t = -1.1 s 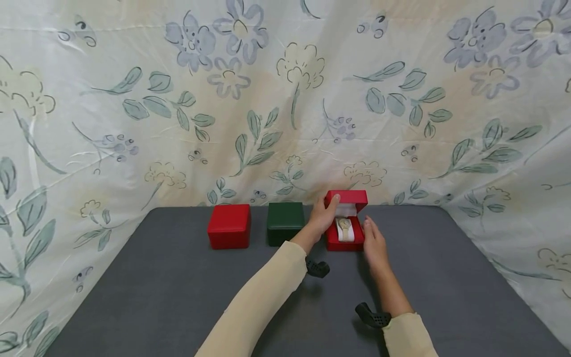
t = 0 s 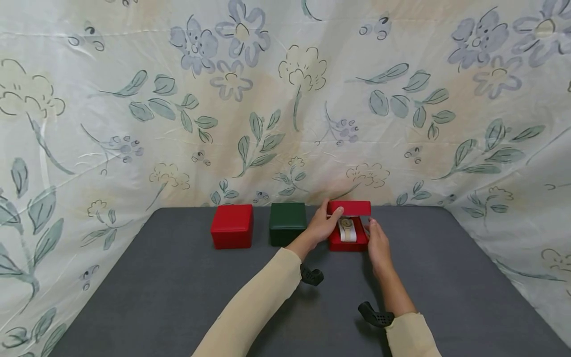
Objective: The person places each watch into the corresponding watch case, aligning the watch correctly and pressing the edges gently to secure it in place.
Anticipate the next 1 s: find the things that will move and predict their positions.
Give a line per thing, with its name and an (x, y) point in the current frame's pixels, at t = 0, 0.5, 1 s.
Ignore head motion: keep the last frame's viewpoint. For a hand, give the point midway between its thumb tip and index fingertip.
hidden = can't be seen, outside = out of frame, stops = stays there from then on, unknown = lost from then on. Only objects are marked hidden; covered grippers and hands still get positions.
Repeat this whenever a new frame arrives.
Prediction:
left hand: (337, 204) (338, 208) (338, 219)

